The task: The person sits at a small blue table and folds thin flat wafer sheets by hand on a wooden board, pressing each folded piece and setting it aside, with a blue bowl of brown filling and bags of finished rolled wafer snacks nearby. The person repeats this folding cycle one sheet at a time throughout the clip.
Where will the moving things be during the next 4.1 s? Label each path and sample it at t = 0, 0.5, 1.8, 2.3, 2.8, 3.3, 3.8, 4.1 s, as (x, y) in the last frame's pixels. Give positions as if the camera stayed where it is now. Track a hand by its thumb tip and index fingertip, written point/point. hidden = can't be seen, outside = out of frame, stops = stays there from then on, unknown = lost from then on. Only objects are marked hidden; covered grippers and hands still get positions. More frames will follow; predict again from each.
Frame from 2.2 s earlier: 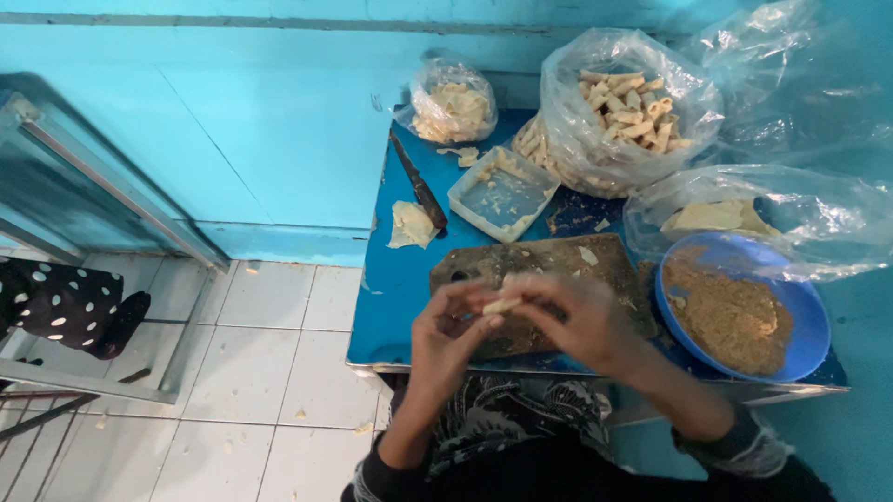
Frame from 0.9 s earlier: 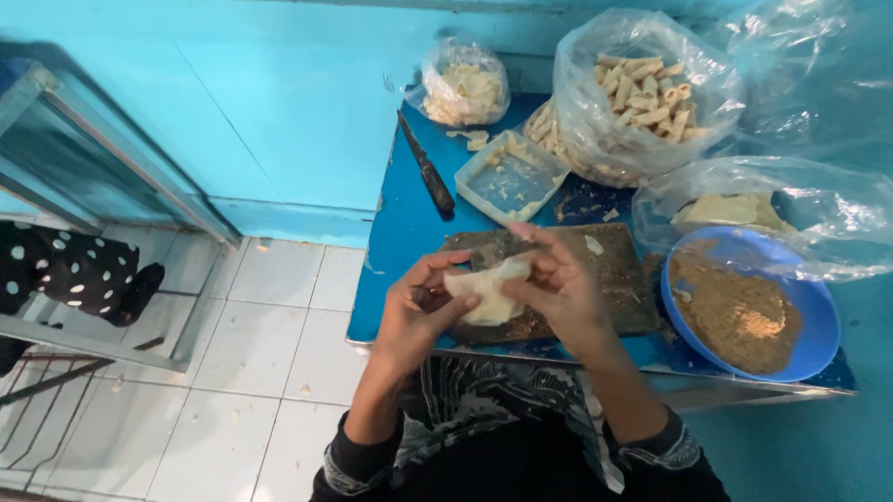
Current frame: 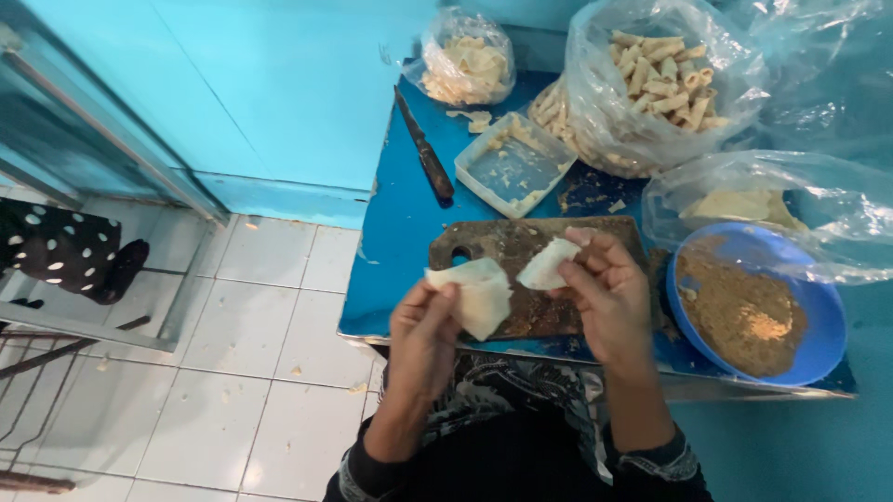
large thin wafer sheet: (474, 294) (438, 292) (459, 293) (434, 286) (418, 282) stops
small thin wafer sheet: (547, 264) (533, 278) (518, 283) (539, 286) (567, 284) (571, 290) (532, 298) (524, 324)
thin translucent wafer sheet: hidden hidden hidden (498, 290) (524, 289) (509, 271) stops
left hand: (447, 289)/(459, 278) (407, 284)/(419, 269) (438, 298)/(450, 279) (411, 277)/(411, 270) (512, 278)/(503, 243) (538, 290)/(535, 249) (510, 306)/(511, 256) (507, 327)/(506, 302)
right hand: (566, 268)/(570, 237) (555, 268)/(543, 235) (495, 339)/(488, 326) (561, 284)/(572, 245) (585, 285)/(606, 249) (589, 287)/(604, 250) (550, 297)/(562, 262) (542, 304)/(547, 266)

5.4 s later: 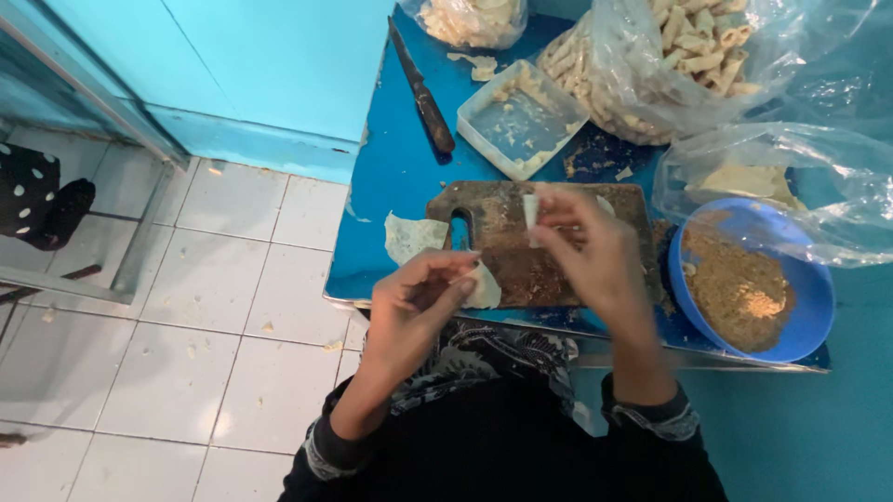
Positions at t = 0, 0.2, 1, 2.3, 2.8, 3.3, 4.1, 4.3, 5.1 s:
large thin wafer sheet: (413, 237) (413, 237) (413, 237) (429, 276) (503, 306) (520, 288) (541, 276) stops
small thin wafer sheet: (481, 286) (492, 283) (515, 260) (507, 245) (507, 245) (507, 245) hidden hidden hidden
thin translucent wafer sheet: (530, 211) (513, 225) stops
left hand: (469, 287)/(473, 259) (478, 286)/(482, 259) (496, 264)/(500, 244) (421, 294)/(418, 287) (485, 293)/(480, 286) (487, 280)/(483, 270) (503, 289)/(513, 263) stops
right hand: (527, 234)/(533, 194) (521, 237)/(517, 203) (522, 248)/(534, 193) (541, 268)/(548, 235) (528, 280)/(549, 220) (518, 274)/(547, 215) (521, 190)/(528, 167) (522, 194)/(536, 176) (556, 273)/(519, 242)

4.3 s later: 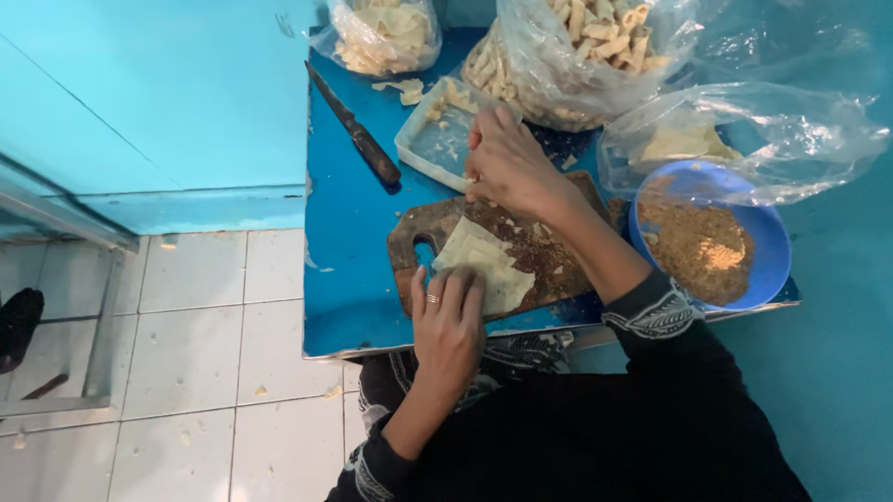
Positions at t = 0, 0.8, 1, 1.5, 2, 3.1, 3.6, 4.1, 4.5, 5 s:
left hand: (473, 303)/(477, 273) (474, 305)/(478, 273) (473, 304)/(476, 282) (472, 297)/(475, 276) (475, 296)/(477, 272) (476, 301)/(478, 276) (457, 297)/(467, 275) (436, 291)/(423, 281) (438, 310)/(421, 299) (453, 313)/(444, 306)
right hand: (470, 201)/(479, 181) (519, 271)/(475, 251) (518, 256)/(467, 242) (479, 204)/(462, 167) (474, 196)/(479, 180) (522, 218)/(463, 229) (649, 204)/(594, 156) (704, 273)/(689, 206) (691, 252)/(716, 207) (486, 299)/(477, 277)

